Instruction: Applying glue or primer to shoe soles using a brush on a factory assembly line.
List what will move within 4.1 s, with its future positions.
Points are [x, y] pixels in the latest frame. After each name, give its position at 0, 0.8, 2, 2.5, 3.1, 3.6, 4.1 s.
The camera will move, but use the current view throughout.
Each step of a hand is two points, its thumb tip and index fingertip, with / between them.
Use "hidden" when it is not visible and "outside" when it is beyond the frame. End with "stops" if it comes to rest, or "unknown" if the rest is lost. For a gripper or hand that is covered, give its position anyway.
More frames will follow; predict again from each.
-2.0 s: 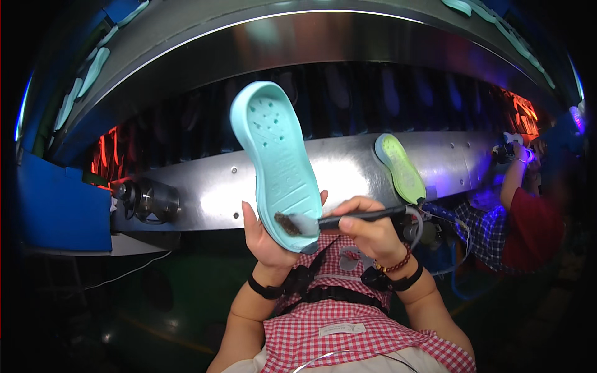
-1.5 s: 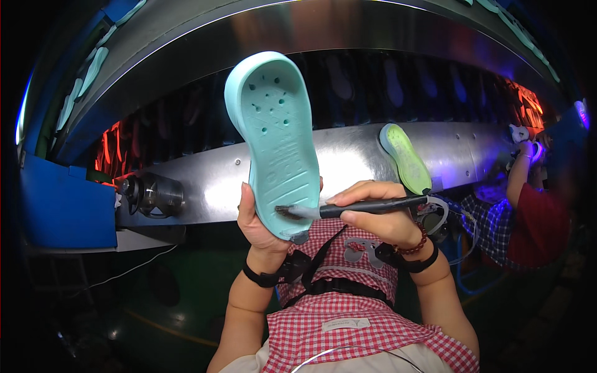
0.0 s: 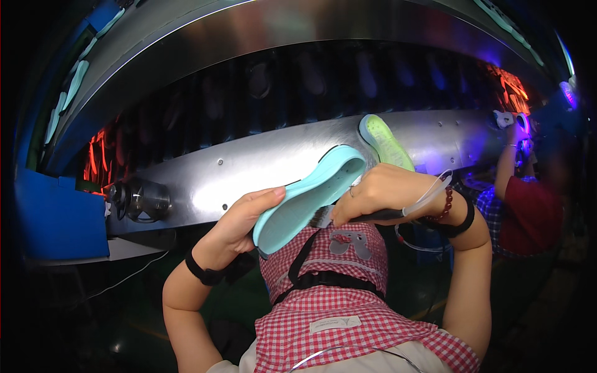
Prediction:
black-handled glue brush: [359, 216] [356, 148] [408, 159] [401, 157] [401, 156] stops
turquoise shoe sole: [308, 198] [298, 172] [103, 48] stops
left hand: [281, 187]/[299, 192] [274, 180]/[297, 173] [199, 28]/[197, 18] [193, 28]/[194, 16] unknown
right hand: [361, 225]/[342, 222] [350, 148]/[345, 139] [418, 159]/[412, 152] [409, 158]/[404, 152] [409, 156]/[404, 151] stops

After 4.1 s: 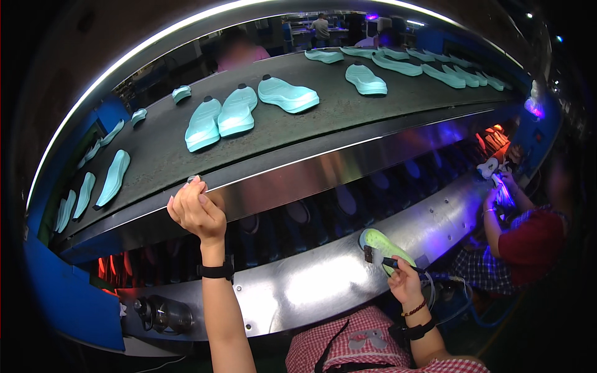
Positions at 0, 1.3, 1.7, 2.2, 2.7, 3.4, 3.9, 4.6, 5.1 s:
black-handled glue brush: [394, 263] [401, 260] [404, 257] [406, 255] [407, 254] [410, 251] [412, 252] [415, 248] [418, 245]
left hand: [200, 192]/[201, 183] [211, 190]/[211, 181] [214, 187]/[215, 177] [218, 187]/[219, 177] [221, 186]/[222, 177] [225, 184]/[225, 174] [229, 184]/[229, 172] [233, 182]/[233, 172] [240, 180]/[240, 169]
right hand: [401, 261]/[395, 258] [407, 258]/[402, 255] [410, 255]/[405, 252] [414, 253]/[408, 250] [416, 251]/[410, 248] [419, 251]/[414, 247] [420, 249]/[415, 246] [422, 247]/[418, 244] [425, 244]/[421, 240]

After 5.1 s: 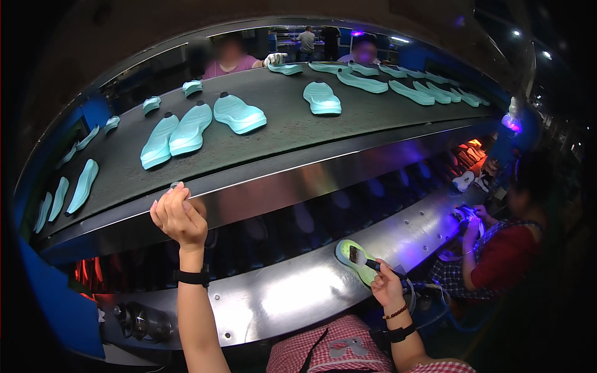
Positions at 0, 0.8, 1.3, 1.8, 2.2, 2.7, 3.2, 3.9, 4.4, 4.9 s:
black-handled glue brush: [375, 266] [378, 263] [377, 266] [382, 264] [385, 265] [389, 264] [391, 265] [382, 268] [339, 286] [335, 277]
turquoise shoe sole: [159, 142] [159, 142] [159, 142] [159, 142] [165, 131] [265, 104] [238, 166] [300, 305] [316, 299] [317, 296]
turquoise shoe sole: [190, 129] [190, 129] [190, 129] [190, 129] [192, 126] [294, 105] [302, 105] stops
turquoise shoe sole: [239, 114] [239, 114] [239, 114] [239, 114] [239, 114] [327, 102] [335, 102] stops
turquoise shoe sole: [322, 98] [322, 98] [322, 98] [322, 98] [322, 98] [355, 96] stops
left hand: [184, 199]/[184, 189] [190, 198]/[191, 189] [193, 196]/[194, 187] [179, 172]/[171, 162] [176, 150]/[167, 142] [279, 123]/[270, 117] [201, 175]/[199, 167] [278, 303]/[304, 293] [278, 293]/[317, 281] [275, 292]/[319, 277]
right hand: [383, 265]/[378, 261] [387, 263]/[383, 259] [385, 266]/[380, 262] [391, 263]/[387, 260] [391, 264]/[387, 260] [397, 266]/[393, 261] [399, 265]/[395, 262] [385, 270]/[381, 262] [342, 286]/[334, 280] [337, 278]/[329, 271]

